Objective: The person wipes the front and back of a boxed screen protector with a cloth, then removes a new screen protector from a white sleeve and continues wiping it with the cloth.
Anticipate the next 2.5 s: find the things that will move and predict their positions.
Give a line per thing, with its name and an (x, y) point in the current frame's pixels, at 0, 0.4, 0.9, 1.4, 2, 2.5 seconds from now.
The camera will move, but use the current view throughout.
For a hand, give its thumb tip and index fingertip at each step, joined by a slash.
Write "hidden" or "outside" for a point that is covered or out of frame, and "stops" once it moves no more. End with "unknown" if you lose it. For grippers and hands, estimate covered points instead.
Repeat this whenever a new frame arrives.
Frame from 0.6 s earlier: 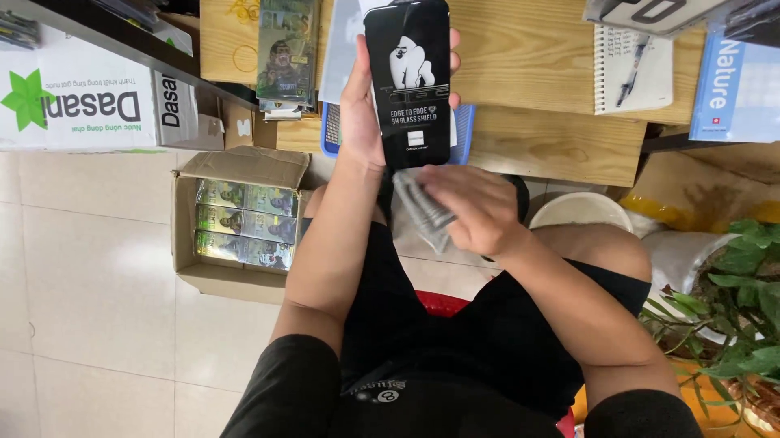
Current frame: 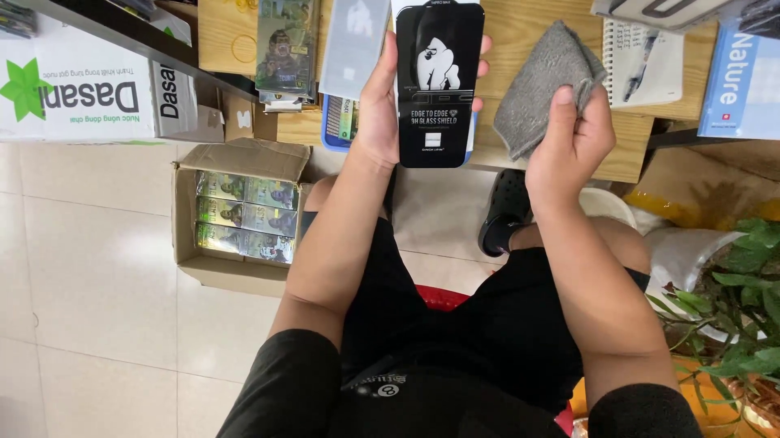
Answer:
black screen protector with gorilla print: (438, 85) (454, 94) (467, 125) (399, 67) (458, 96) (465, 126)
grey cleaning cloth: (545, 85) (554, 73) (491, 93) (422, 165) (546, 59) (490, 72)
left hand: (391, 34)/(469, 24) (422, 44)/(493, 42) (438, 69)/(479, 75) (351, 22)/(428, 0) (429, 50)/(484, 44) (451, 79)/(492, 71)
right hand: (570, 91)/(559, 96) (568, 85)/(563, 79) (469, 119)/(452, 90) (420, 184)/(399, 180) (545, 79)/(550, 54) (501, 95)/(497, 60)

